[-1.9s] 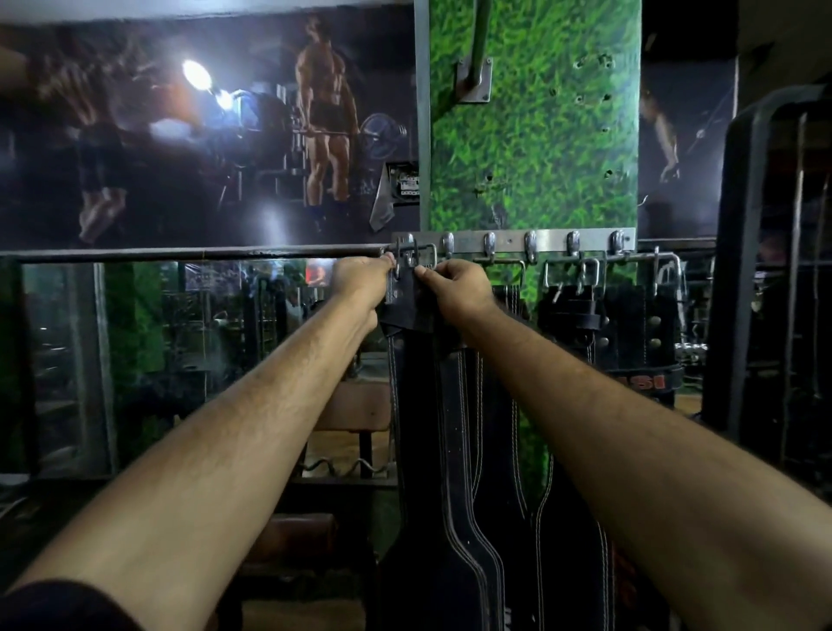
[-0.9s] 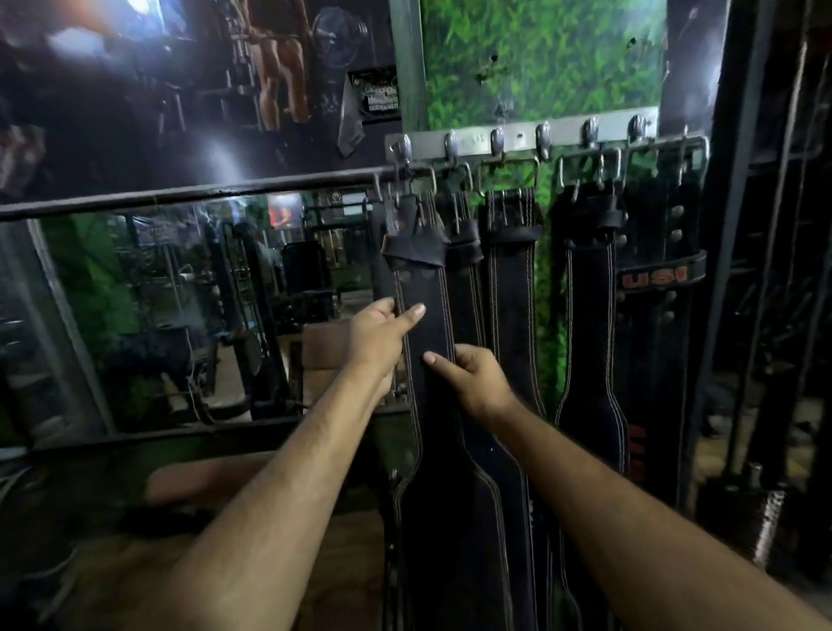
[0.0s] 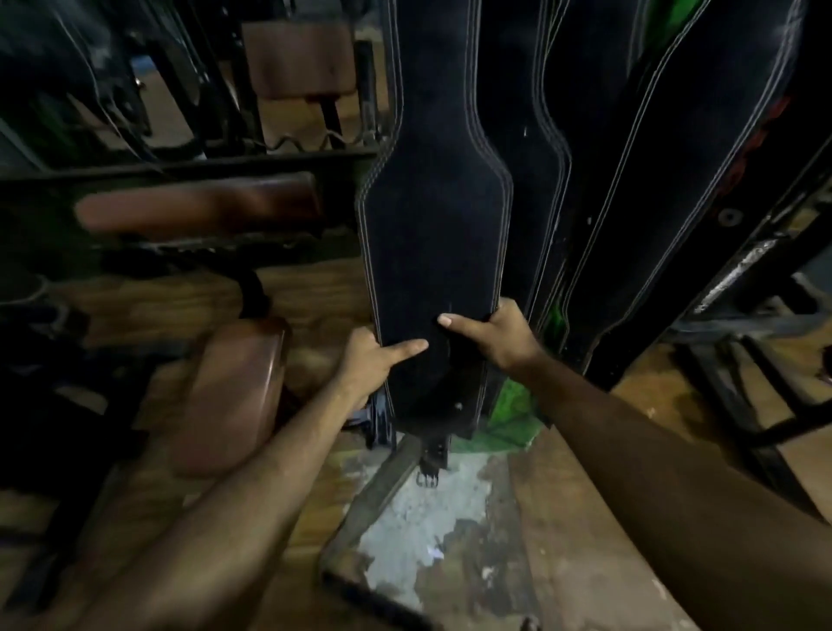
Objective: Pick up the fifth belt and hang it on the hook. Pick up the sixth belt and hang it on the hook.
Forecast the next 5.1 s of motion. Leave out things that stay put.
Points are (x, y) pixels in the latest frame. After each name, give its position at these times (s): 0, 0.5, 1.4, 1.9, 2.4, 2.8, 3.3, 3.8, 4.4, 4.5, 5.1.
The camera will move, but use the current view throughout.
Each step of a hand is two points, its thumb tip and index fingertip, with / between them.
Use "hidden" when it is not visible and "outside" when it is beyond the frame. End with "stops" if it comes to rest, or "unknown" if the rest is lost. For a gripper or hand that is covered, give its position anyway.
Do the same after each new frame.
black leather weightlifting belt with embossed logo: (435, 234) (447, 312) (460, 348) stops
black Tenstar weightlifting belt with red star logo: (380, 492) (380, 492) (380, 492) (384, 492) (387, 493) (397, 511) (398, 518) (443, 524) (519, 615) outside (520, 624)
left hand: (424, 347)/(416, 325) (432, 427)/(421, 405) (399, 533)/(405, 531) unknown
right hand: (449, 326)/(449, 304) (445, 435)/(450, 419) (411, 524)/(413, 531) (403, 505)/(404, 507) (397, 497)/(402, 497) (395, 502)/(397, 504) (416, 499)/(410, 503) (450, 477)/(453, 494) (522, 497)/(521, 510) (536, 483)/(527, 474) (549, 460)/(579, 495)

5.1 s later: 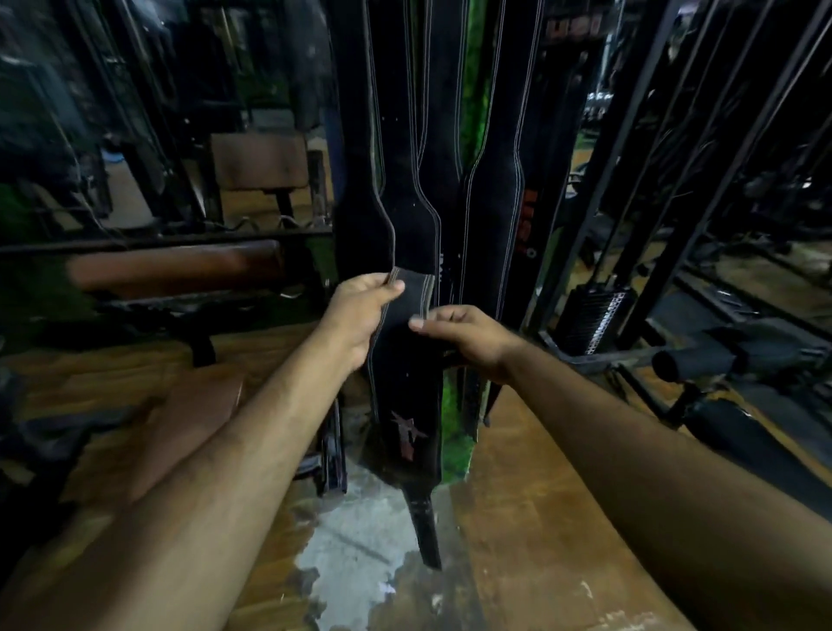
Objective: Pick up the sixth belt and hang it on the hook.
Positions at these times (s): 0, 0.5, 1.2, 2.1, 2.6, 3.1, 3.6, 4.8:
black Tenstar weightlifting belt with red star logo: (406, 403) (411, 383) (455, 354) (429, 296) (448, 310) (465, 319) (435, 313) (422, 309)
left hand: (402, 289)/(410, 286) (394, 218)/(407, 235) (438, 155)/(437, 179) (430, 272)/(431, 262) (481, 44)/(486, 75) (458, 279)/(459, 277) (448, 78)/(463, 78) (407, 53)/(412, 67)
right hand: (410, 318)/(424, 334) (418, 243)/(418, 252) (440, 130)/(430, 140) outside outside (524, 9)/(509, 26) (468, 66)/(455, 90) (407, 282)/(415, 276)

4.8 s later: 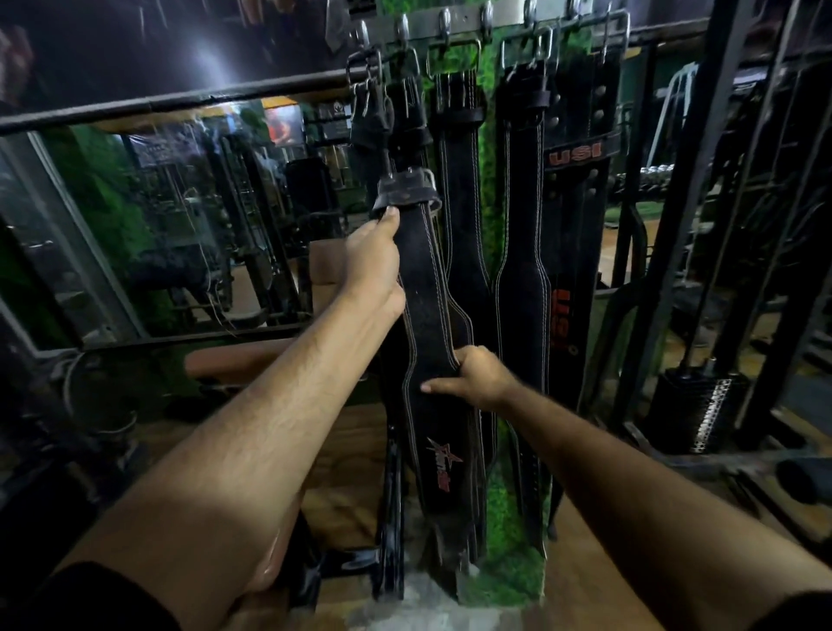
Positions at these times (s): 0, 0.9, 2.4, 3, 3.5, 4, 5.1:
black Tenstar weightlifting belt with red star logo: (439, 416) (493, 465) (491, 314) (497, 317) (507, 329) (503, 357) (509, 385)
left hand: (402, 211)/(410, 218) (472, 259)/(470, 260) (473, 30)/(473, 51) (475, 58)/(483, 80) (501, 193)/(498, 204) (492, 293)/(497, 295) (492, 484)/(488, 487)
right hand: (421, 392)/(434, 383) (477, 217)/(477, 218) (498, 29)/(507, 54) (507, 87)/(529, 77) (502, 207)/(518, 226) (503, 309)/(504, 307) (499, 476)/(511, 486)

